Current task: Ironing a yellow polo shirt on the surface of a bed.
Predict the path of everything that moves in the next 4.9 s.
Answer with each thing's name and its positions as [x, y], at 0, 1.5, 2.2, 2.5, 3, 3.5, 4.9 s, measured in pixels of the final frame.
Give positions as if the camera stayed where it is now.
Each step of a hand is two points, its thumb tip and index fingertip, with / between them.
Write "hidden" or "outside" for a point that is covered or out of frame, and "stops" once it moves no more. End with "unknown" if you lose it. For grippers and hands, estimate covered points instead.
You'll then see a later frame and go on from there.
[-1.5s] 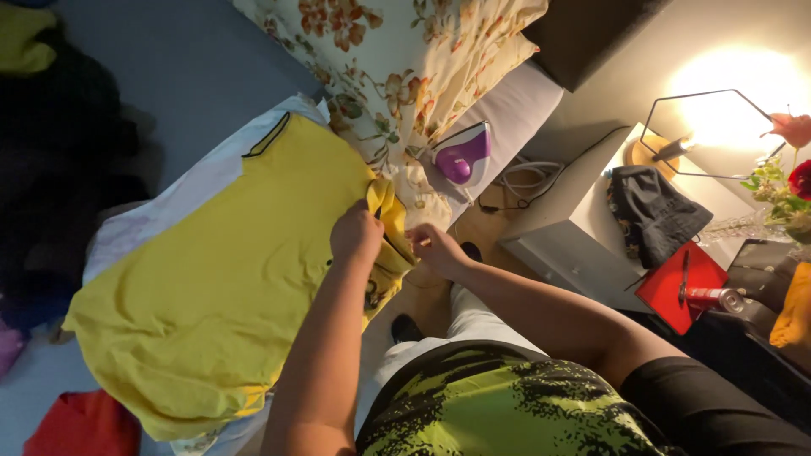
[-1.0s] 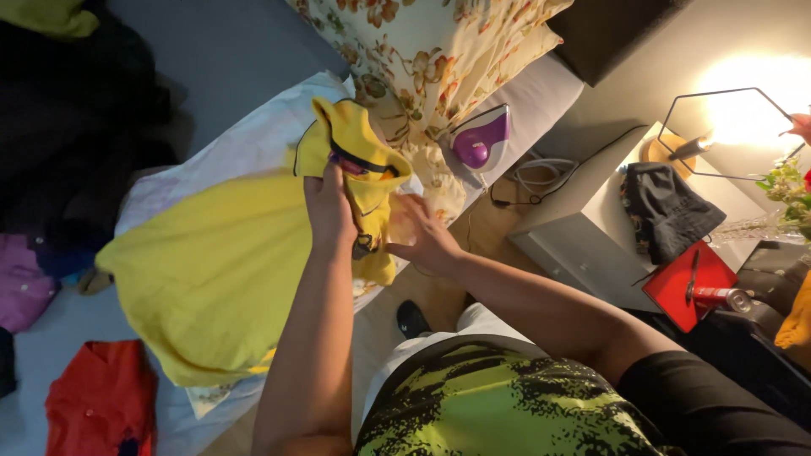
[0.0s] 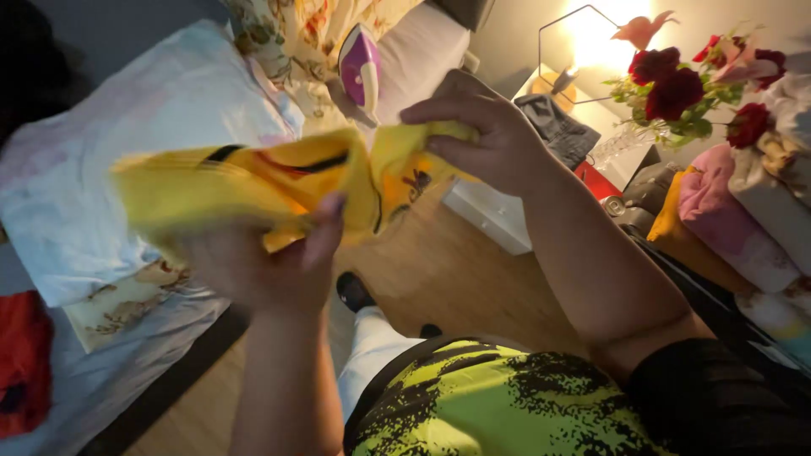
yellow polo shirt: [291, 184] [222, 235] [233, 269] [240, 260] [247, 256] [154, 274] [256, 238]
purple and white iron: [360, 73] [360, 73] [360, 73] [360, 73] [360, 73] [360, 73] [392, 93]
left hand: [332, 188]/[263, 191] [176, 247]/[153, 237] [38, 269]/[20, 285] [24, 272]/outside [172, 263]/[117, 232] [274, 193]/[244, 156] [396, 171]/[370, 116]
right hand: [432, 148]/[412, 121] [268, 211]/[254, 187] [148, 208]/[147, 190] [155, 201]/[155, 172] [196, 199]/[155, 175] [236, 127]/[230, 99] [387, 151]/[395, 125]

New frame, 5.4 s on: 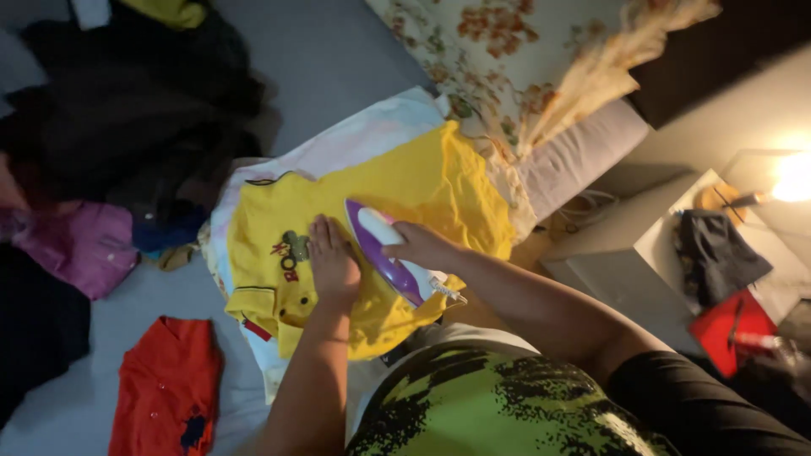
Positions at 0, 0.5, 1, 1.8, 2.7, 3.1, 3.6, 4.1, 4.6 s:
purple and white iron: [389, 251] [363, 249] [312, 246] [291, 254] [306, 266] [286, 287] [296, 321] [300, 302] [304, 285]
left hand: [350, 246]/[330, 219] [307, 256]/[277, 240] [309, 271]/[278, 254] [245, 263]/[245, 267] [250, 282]/[255, 285] [280, 301]/[257, 310] [269, 327]/[264, 322] [258, 312]/[250, 296] [323, 280]/[271, 262]
right hand: [382, 253]/[391, 246] [361, 243]/[368, 232] [306, 236]/[308, 215] [301, 247]/[304, 223] [323, 252]/[319, 226] [309, 273]/[296, 252] [315, 305]/[303, 289] [317, 285]/[309, 266] [329, 272]/[290, 246]

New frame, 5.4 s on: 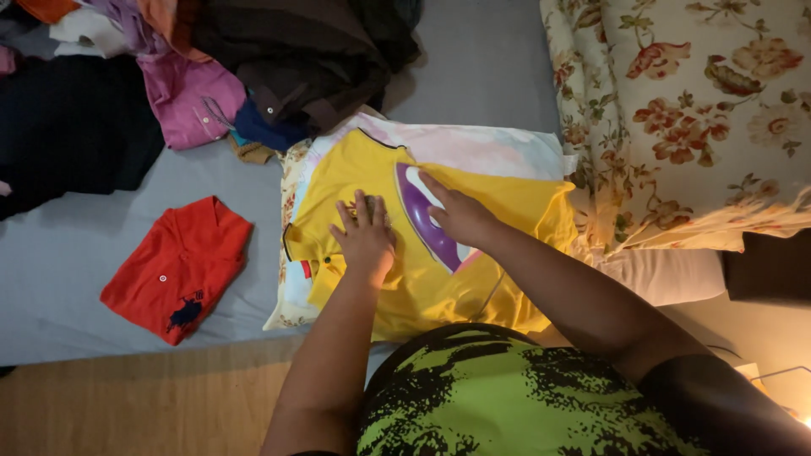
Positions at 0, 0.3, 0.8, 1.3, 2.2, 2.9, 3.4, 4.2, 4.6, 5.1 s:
purple and white iron: [433, 218] [431, 235] [431, 228] [425, 225] [423, 224] [424, 233] [421, 229] [411, 227] [424, 229] [423, 230]
left hand: [388, 232]/[378, 199] [392, 228]/[387, 200] [393, 233]/[381, 198] [391, 235]/[380, 202] [391, 234]/[381, 204] [391, 236]/[374, 207] [389, 236]/[374, 206] [388, 236]/[374, 207] [387, 236]/[372, 203] [380, 199]/[399, 170]
right hand: [433, 213]/[421, 176] [429, 228]/[415, 197] [422, 223]/[407, 190] [416, 220]/[406, 187] [412, 214]/[402, 183] [422, 228]/[401, 203] [418, 220]/[401, 197] [403, 222]/[387, 191] [415, 222]/[405, 185] [417, 233]/[416, 190]

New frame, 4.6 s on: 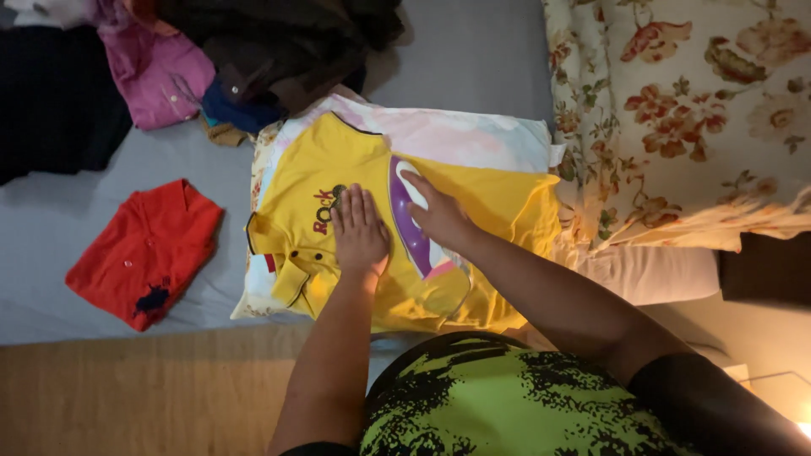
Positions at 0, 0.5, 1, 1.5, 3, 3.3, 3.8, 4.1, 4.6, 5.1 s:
purple and white iron: [418, 218] [417, 217] [418, 191] [415, 183] [407, 175] [407, 171] [425, 184] [429, 183] [445, 185] [448, 175]
left hand: [380, 225]/[366, 191] [374, 187]/[394, 158] [386, 169]/[388, 138] [385, 170]/[390, 137] [383, 173]/[388, 139] [382, 174]/[387, 139] [398, 183]/[407, 154] [402, 182]/[407, 153] [417, 180]/[427, 154] [419, 184]/[428, 158]
right hand: [408, 210]/[400, 173] [411, 221]/[410, 178] [419, 189]/[411, 159] [409, 177]/[405, 144] [406, 166]/[406, 139] [407, 163]/[406, 133] [420, 183]/[422, 149] [422, 182]/[425, 147] [439, 180]/[445, 148] [443, 168]/[450, 136]

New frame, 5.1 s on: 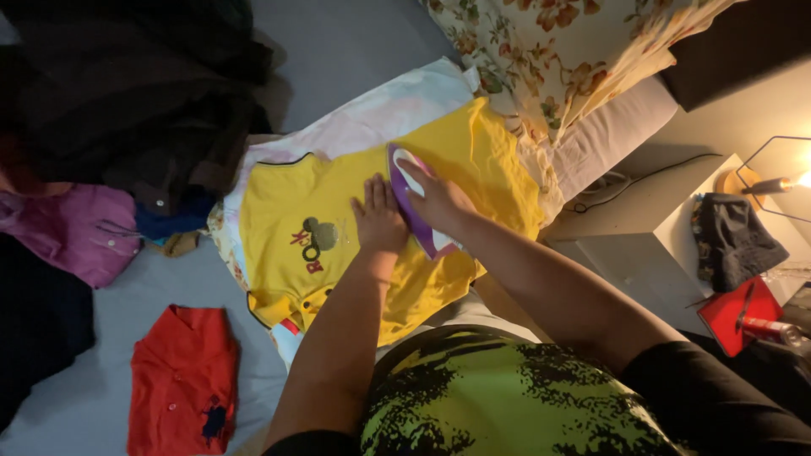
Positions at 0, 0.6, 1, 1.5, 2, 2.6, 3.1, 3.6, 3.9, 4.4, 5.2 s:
purple and white iron: [418, 200] [510, 214] [603, 182] [603, 154] [597, 156] [585, 147] stops
left hand: [395, 213]/[389, 183] [474, 203]/[468, 197] [570, 199]/[554, 172] [569, 183]/[558, 144] [560, 191]/[548, 149] [548, 198]/[537, 159] [476, 227]/[472, 189] [432, 237]/[430, 197] [430, 230]/[428, 193] [422, 218]/[414, 183] [422, 214]/[419, 180]
right hand: [411, 196]/[399, 163] [506, 237]/[518, 209] [567, 228]/[582, 210] [565, 196]/[582, 172] [559, 191]/[572, 181] [557, 198]/[574, 200] [478, 223]/[486, 192] [454, 226]/[462, 186] [436, 225]/[446, 183] [423, 215]/[436, 177] [424, 209]/[440, 174]

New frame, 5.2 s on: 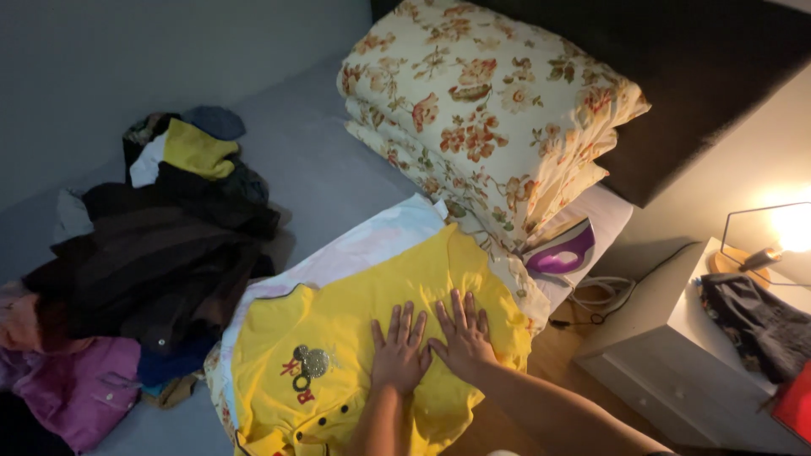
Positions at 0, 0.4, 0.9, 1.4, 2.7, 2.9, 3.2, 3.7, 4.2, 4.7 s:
yellow polo shirt: [380, 345] [380, 345] [388, 378] [391, 380] [444, 351] [399, 338] [376, 345] [373, 350] [393, 337] [412, 330]
left hand: [431, 347]/[422, 313] [428, 341]/[422, 317] [439, 309]/[428, 300] [445, 298]/[450, 278] [372, 352]/[360, 320] [284, 322]/[264, 297] [315, 320]/[268, 317] [365, 358]/[361, 336] [291, 346]/[277, 347] [389, 349]/[381, 321]
right hand: [431, 341]/[441, 304] [434, 344]/[439, 312] [452, 360]/[464, 320] [467, 347]/[497, 316] [535, 287]/[540, 304] [470, 259]/[488, 253] [426, 285]/[449, 249] [371, 384]/[370, 355] [331, 442]/[336, 407] [399, 365]/[399, 358]

